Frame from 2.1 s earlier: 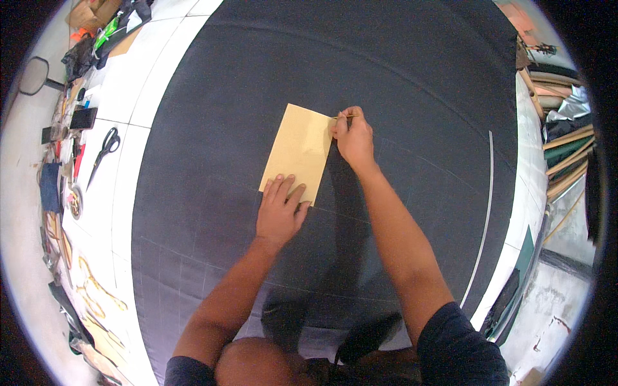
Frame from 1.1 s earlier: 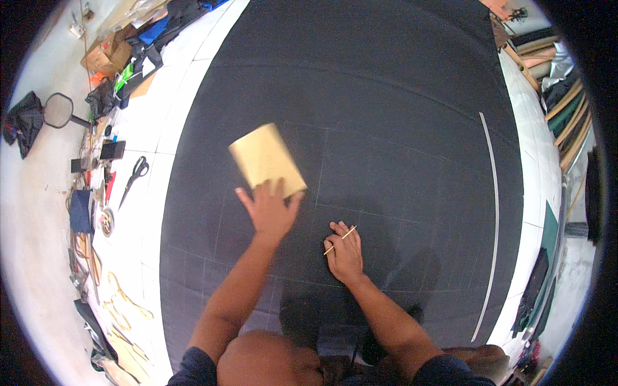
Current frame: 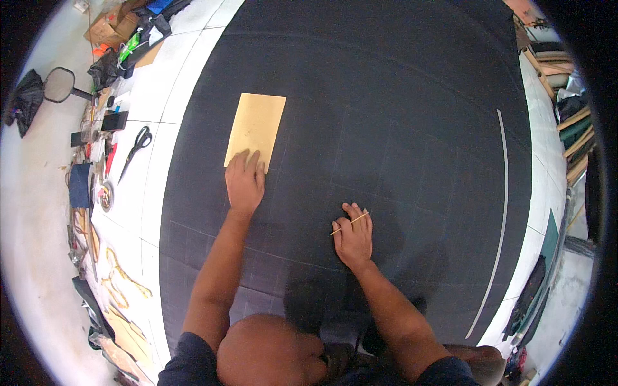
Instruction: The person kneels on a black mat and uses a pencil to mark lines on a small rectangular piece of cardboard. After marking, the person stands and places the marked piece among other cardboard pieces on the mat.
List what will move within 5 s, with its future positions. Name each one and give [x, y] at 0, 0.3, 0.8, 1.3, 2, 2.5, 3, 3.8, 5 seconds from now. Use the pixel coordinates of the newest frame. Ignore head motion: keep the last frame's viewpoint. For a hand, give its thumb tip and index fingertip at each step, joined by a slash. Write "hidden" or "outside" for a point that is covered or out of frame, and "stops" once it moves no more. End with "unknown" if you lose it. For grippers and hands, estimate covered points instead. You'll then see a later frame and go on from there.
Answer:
rectangular tan cardboard template: [255, 132] [265, 124] [268, 129] [269, 128] [268, 128] [268, 128] [269, 128] [269, 129] [274, 126]
thin yellow marking pencil: [350, 223] [351, 224] [350, 223] [349, 223] [347, 224] [348, 223] [352, 223] [349, 223] [366, 204]
left hand: [260, 166]/[256, 152] [268, 162]/[266, 148] [270, 166]/[268, 154] [269, 166]/[268, 154] [268, 166]/[267, 155] [269, 166]/[267, 155] [273, 166]/[270, 153] [270, 166]/[268, 155] [275, 165]/[273, 153]
right hand: [337, 225]/[341, 220] [337, 225]/[340, 220] [336, 225]/[340, 220] [334, 226]/[339, 220] [333, 226]/[338, 221] [333, 225]/[339, 220] [337, 225]/[341, 222] [334, 226]/[339, 221] [354, 209]/[353, 203]

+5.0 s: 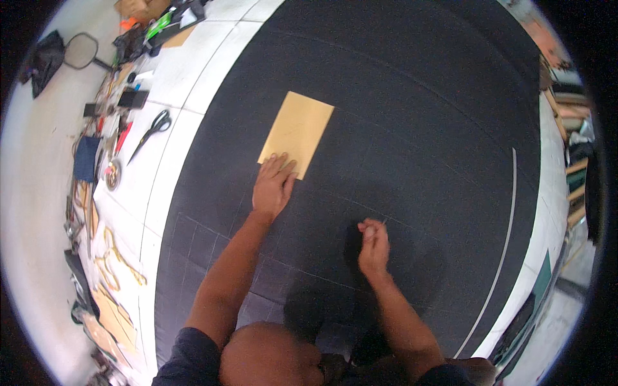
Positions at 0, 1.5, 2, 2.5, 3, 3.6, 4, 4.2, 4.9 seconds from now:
rectangular tan cardboard template: [296, 134] [293, 145] [294, 140] [293, 140] [294, 139] [292, 136] [276, 177] [307, 229] [325, 245]
thin yellow marking pencil: [378, 225] [286, 101] [296, 87] [294, 88] [343, 108] [413, 200] [465, 260] [465, 256] [493, 274]
left hand: [293, 173]/[292, 162] [297, 182]/[295, 168] [297, 183]/[296, 169] [296, 182]/[295, 169] [293, 181]/[292, 168] [288, 176]/[287, 163] [297, 226]/[286, 203] [322, 278]/[318, 254] [322, 247]/[297, 213]
right hand: [366, 228]/[364, 221] [281, 105]/[283, 105] [295, 87]/[296, 86] [292, 88]/[294, 88] [338, 108]/[339, 109] [413, 207]/[411, 203] [465, 260]/[465, 261] [466, 251]/[466, 253] [495, 265]/[492, 268]

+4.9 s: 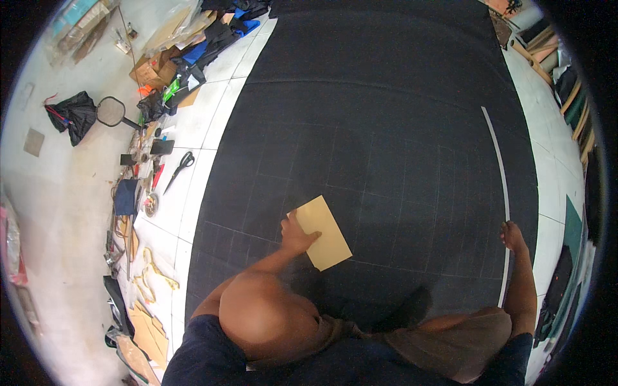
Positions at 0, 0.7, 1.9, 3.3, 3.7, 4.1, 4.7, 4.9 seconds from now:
rectangular tan cardboard template: [321, 233] [310, 235] [305, 233] [291, 205] [287, 183] [291, 189] [346, 211] [374, 223]
thin yellow marking pencil: [504, 233] [502, 240] [507, 256] [504, 251] [507, 257] [500, 245] [416, 249] [429, 242]
left hand: [317, 234]/[293, 210] [292, 234]/[287, 208] [288, 230]/[282, 206] [260, 202]/[260, 202] [268, 207]/[268, 198] [263, 203]/[263, 198] [311, 221]/[309, 211] [336, 231]/[336, 221]
right hand: [502, 223]/[502, 228] [502, 230]/[498, 235] [507, 246]/[504, 248] [503, 242]/[501, 247] [509, 245]/[505, 253] [502, 226]/[500, 237] [406, 253]/[406, 248] [416, 227]/[412, 229]

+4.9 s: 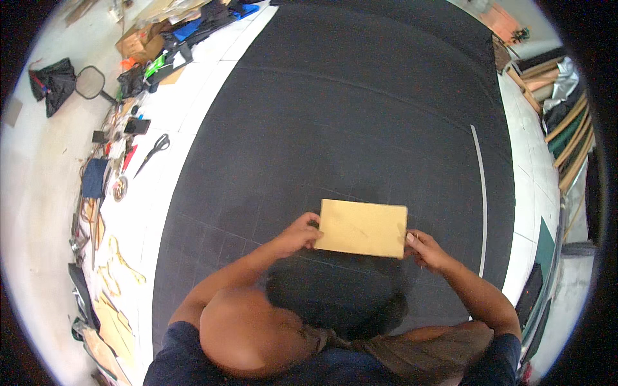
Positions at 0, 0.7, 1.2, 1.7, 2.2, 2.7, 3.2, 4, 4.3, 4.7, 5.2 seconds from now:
rectangular tan cardboard template: [361, 229] [402, 240] [389, 248] [422, 229] [499, 269] [536, 110] [486, 40] outside [183, 11] [167, 6] [106, 67]
thin yellow marking pencil: [415, 253] [433, 247] [422, 250] hidden hidden hidden hidden hidden hidden hidden hidden
left hand: [322, 234]/[320, 223] [260, 248]/[247, 228] [263, 284]/[245, 267] [272, 250]/[262, 250] outside outside outside/[341, 236] outside/[472, 81] outside/[466, 111] outside/[440, 118] outside/[361, 73]
right hand: [405, 237]/[399, 238] [428, 244]/[427, 242] [415, 246]/[416, 245] [445, 244]/[445, 248] [522, 280]/[516, 281] [567, 115]/[562, 119] [506, 37]/[501, 43] outside outside outside [111, 34]/[116, 38]

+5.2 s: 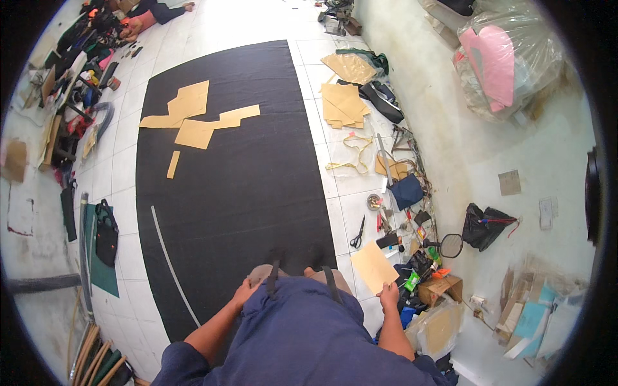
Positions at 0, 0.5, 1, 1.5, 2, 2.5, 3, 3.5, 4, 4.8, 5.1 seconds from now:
rectangular tan cardboard template: [374, 267] [385, 236] [378, 250] [377, 236] [376, 239] [377, 237] [376, 235] [376, 239] [373, 240] [360, 236] [358, 235]
left hand: [264, 281]/[250, 278] [278, 290]/[260, 291] [280, 290]/[265, 293] [280, 289]/[269, 291] [278, 287]/[264, 292] [276, 286]/[264, 295] [280, 286]/[268, 290] [283, 282]/[262, 284] [285, 285]/[267, 286] [288, 291]/[268, 296] [286, 293]/[268, 300]
right hand: [384, 284]/[384, 284] [396, 251]/[396, 250] [392, 261]/[392, 261] [391, 246]/[390, 246] [390, 249]/[389, 248] [390, 246]/[390, 245] [387, 244]/[386, 244] [389, 248]/[389, 248] [388, 249]/[387, 249] [376, 243]/[376, 241] [374, 243]/[374, 240]

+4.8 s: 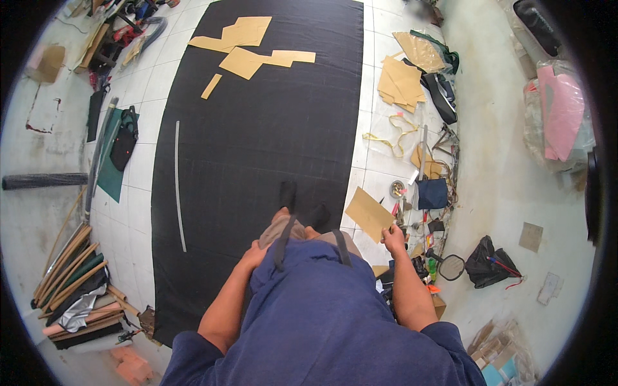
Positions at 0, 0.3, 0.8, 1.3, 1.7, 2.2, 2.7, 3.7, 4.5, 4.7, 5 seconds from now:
rectangular tan cardboard template: [370, 214] [369, 213] [357, 207] [286, 200] [279, 196] [297, 198] [304, 202] [327, 212] [339, 219] [342, 221] [322, 212]
left hand: [276, 242]/[256, 240] [273, 243]/[255, 245] [253, 259]/[244, 262] [228, 273]/[234, 274] [227, 272]/[234, 274] [224, 271]/[230, 272] [224, 272]/[229, 274] [220, 271]/[225, 272] unknown
right hand: [383, 229]/[384, 227] [381, 227]/[382, 224] [366, 225]/[371, 220] [299, 223]/[304, 215] [288, 220]/[294, 210] [303, 223]/[310, 217] [309, 227]/[316, 220] [325, 237]/[334, 231] [334, 243]/[342, 239] [337, 244]/[345, 241] [323, 237]/[332, 233]

